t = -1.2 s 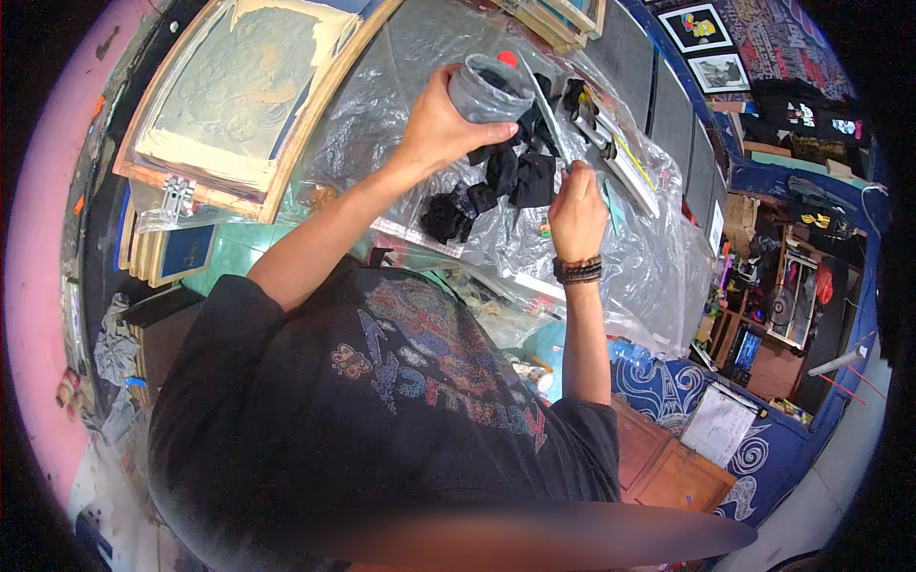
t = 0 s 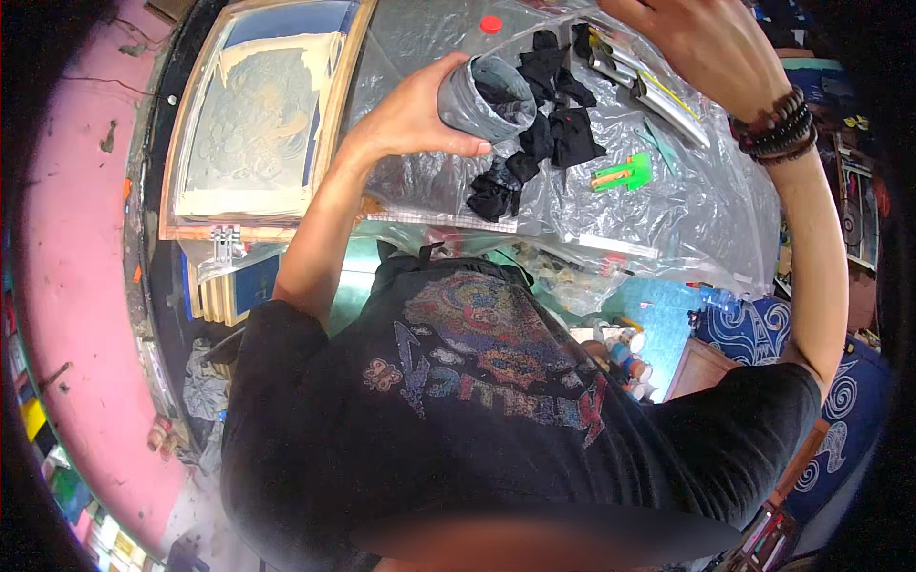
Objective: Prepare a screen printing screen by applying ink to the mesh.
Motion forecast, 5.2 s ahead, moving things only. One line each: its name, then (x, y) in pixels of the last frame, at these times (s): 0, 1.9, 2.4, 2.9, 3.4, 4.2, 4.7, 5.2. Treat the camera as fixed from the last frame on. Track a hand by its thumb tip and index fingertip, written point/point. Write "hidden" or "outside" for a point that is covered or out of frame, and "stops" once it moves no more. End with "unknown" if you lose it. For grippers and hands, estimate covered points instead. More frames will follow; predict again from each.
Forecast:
clear jar of gray ink: (487, 99) (461, 59) (464, 59) (477, 57) (468, 57) (460, 48) (447, 35) (460, 45)
long metal ink spatula: hidden (537, 96) (542, 77) (519, 49) (480, 10) (531, 42) (527, 43) (576, 67)
left hand: (482, 152)/(466, 58) (470, 86)/(439, 24) (480, 81)/(429, 30) (498, 99)/(445, 21) (484, 99)/(440, 23) (475, 96)/(451, 24) (472, 81)/(421, 19) (483, 88)/(430, 26)
right hand: (650, 13)/(650, 8) (606, 115)/(612, 131) (617, 88)/(621, 98) outside/(642, 8) outside (622, 35)/(633, 35) (646, 85)/(625, 63) (677, 112)/(658, 82)

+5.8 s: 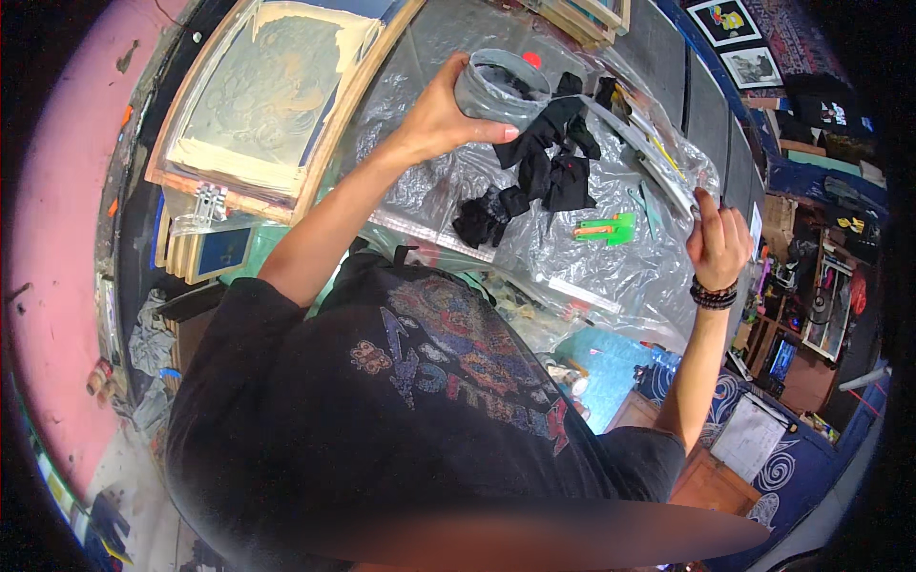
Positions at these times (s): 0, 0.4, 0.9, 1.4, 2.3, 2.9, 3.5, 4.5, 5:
clear jar of gray ink: (502, 90) (523, 102) (505, 93) (504, 106) (534, 91) (603, 120) (591, 183) (576, 150) (564, 145)
long metal ink spatula: (640, 147) (618, 126) (614, 146) (582, 111) (586, 125) (632, 187) (635, 241) (637, 185) (628, 178)
left hand: (511, 139)/(473, 58) (530, 152)/(502, 68) (519, 139)/(484, 59) (488, 112)/(507, 98) (562, 130)/(511, 77) (610, 163)/(581, 95) (590, 221)/(590, 152) (583, 185)/(581, 114) (539, 167)/(576, 108)
right hand: (701, 215)/(701, 187) (656, 188)/(641, 194) (646, 203)/(635, 217) (612, 176)/(597, 192) (590, 195)/(569, 208) (596, 241)/(583, 250) (593, 292)/(572, 294) (609, 249)/(598, 242) (639, 247)/(616, 262)

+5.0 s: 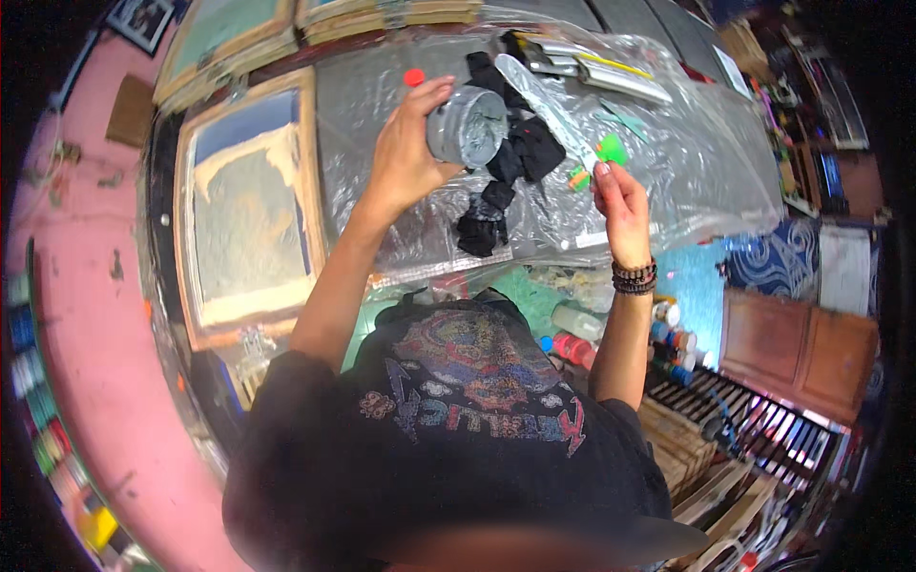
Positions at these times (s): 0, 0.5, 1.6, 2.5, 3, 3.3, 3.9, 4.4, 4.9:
clear jar of gray ink: (467, 127) (428, 119) (415, 117) (379, 111) (369, 110) (378, 118) (393, 125) (399, 121) (378, 128)
long metal ink spatula: (548, 112) (507, 100) (511, 105) (467, 109) (464, 112) (488, 115) (534, 84) (467, 105) (416, 127)
left hand: (465, 159)/(447, 92) (426, 144)/(409, 81) (417, 148)/(394, 75) (399, 133)/(349, 87) (409, 136)/(337, 100) (417, 145)/(349, 109) (402, 144)/(387, 119) (433, 140)/(370, 123) (418, 142)/(345, 123)
right hand: (601, 165)/(593, 191) (570, 138)/(570, 161) (594, 117)/(605, 115) (541, 115)/(558, 118) (563, 131)/(545, 112) (586, 129)/(568, 112) (600, 127)/(598, 119) (517, 146)/(514, 168) (477, 169)/(476, 194)

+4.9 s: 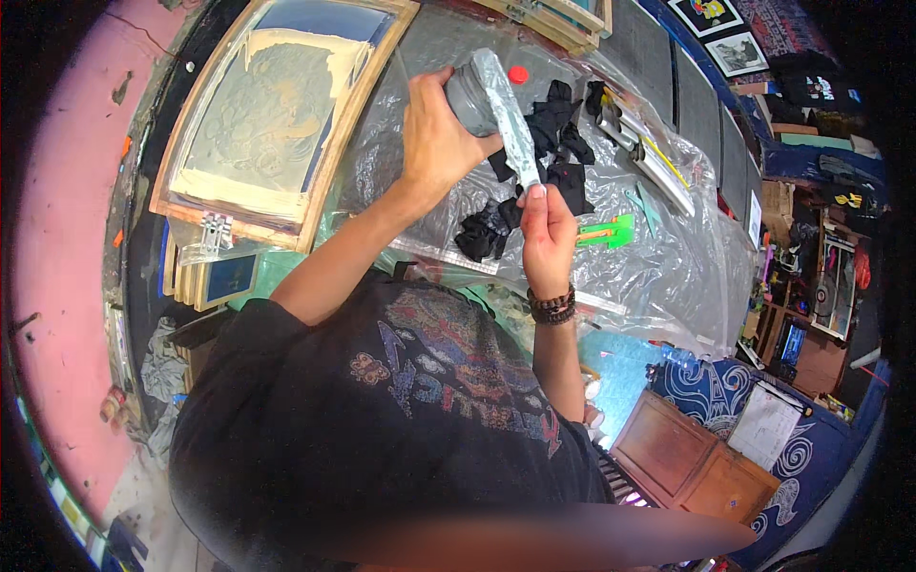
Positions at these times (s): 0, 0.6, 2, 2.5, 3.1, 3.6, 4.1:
clear jar of gray ink: (472, 97) (476, 102) (469, 102) (465, 101) (456, 132) (448, 181) (445, 185)
long metal ink spatula: (508, 119) (548, 128) (527, 141) (580, 156) (637, 200) (655, 276) (645, 275)
left hand: (497, 132)/(448, 73) (481, 135)/(451, 69) (488, 134)/(437, 76) (487, 137)/(438, 83) (462, 150)/(455, 126) (454, 210)/(436, 166) (450, 212)/(437, 165)
right hand: (539, 188)/(522, 208) (589, 189)/(584, 207) (562, 197)/(568, 186) (620, 216)/(623, 204) (627, 255)/(612, 252) (644, 318)/(623, 300) (622, 318)/(612, 299)

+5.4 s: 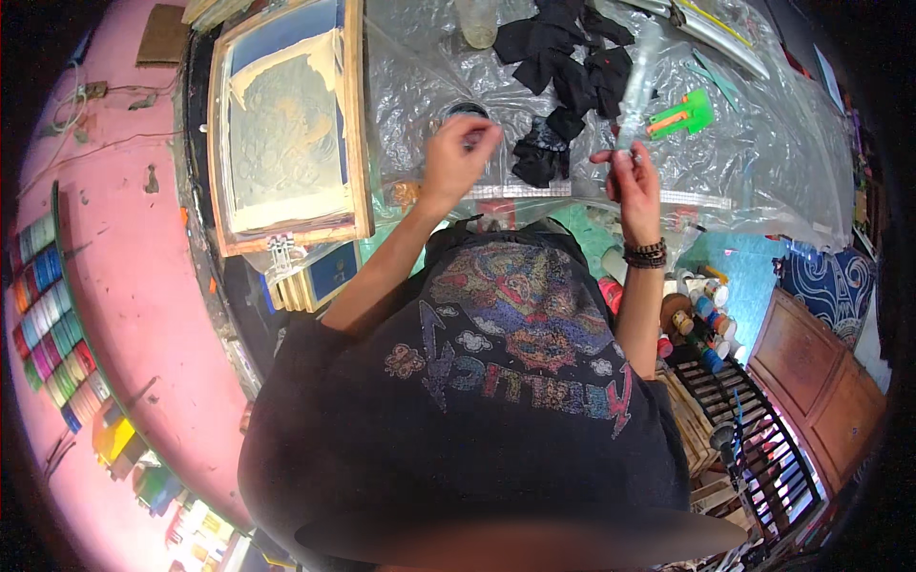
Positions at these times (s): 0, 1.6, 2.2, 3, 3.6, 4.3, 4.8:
long metal ink spatula: (640, 86) (491, 91) (569, 95) (585, 108) (554, 150) (548, 105) (553, 124)
ink-stained black rag: (544, 150) (555, 156) (558, 150) (551, 146) (586, 149) (680, 164) (680, 72)
left hand: (496, 132)/(492, 126) (450, 150)/(455, 156) (515, 152)/(515, 160) (513, 162)/(512, 150) (504, 180)/(504, 174) (486, 151)/(490, 158) (511, 158)/(512, 171)
right hand: (623, 150)/(614, 135) (578, 168)/(579, 149) (585, 186)/(602, 138) (522, 137)/(512, 143) (597, 124)/(589, 127) (684, 149)/(685, 159) (681, 66)/(688, 48)

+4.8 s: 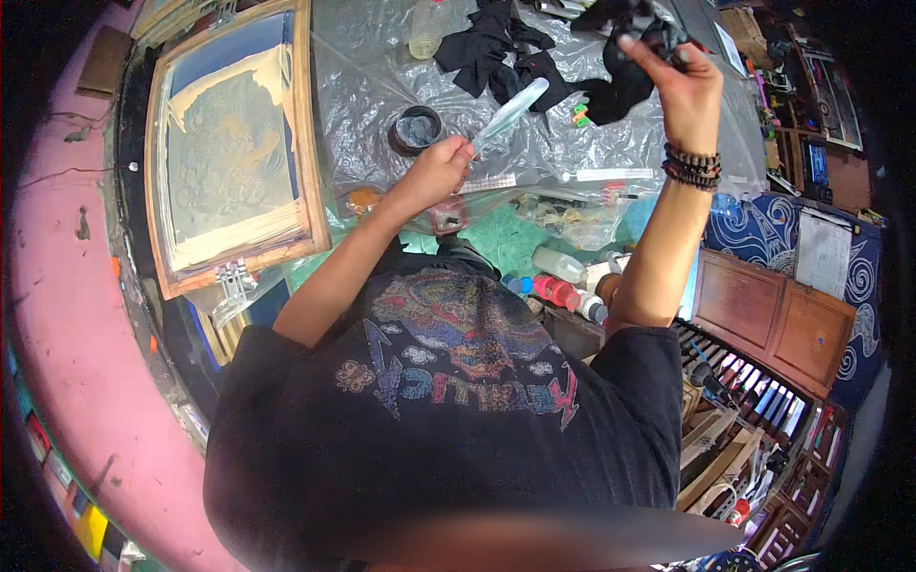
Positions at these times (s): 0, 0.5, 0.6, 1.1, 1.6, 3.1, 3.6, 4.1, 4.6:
long metal ink spatula: (508, 114) (491, 112) (494, 114) (499, 103) (518, 102) (485, 98) (479, 102) (509, 99) (508, 99)
ink-stained black rag: (630, 54) (518, 87) (521, 88) (518, 90) (514, 89) (510, 100) (494, 116) (595, 107) (566, 96)
left hand: (473, 148)/(471, 161) (465, 138)/(465, 153) (470, 139)/(469, 155) (472, 140)/(467, 144) (477, 147)/(471, 146) (454, 103)/(454, 96) (462, 105)/(456, 101) (448, 102)/(435, 105) (457, 103)/(443, 108)
right hand: (630, 50)/(633, 38) (549, 114)/(556, 86) (559, 112)/(564, 87) (541, 97)/(536, 100) (516, 100)/(511, 105) (535, 118)/(512, 80) (528, 126)/(496, 94) (592, 113)/(600, 98) (578, 113)/(577, 85)

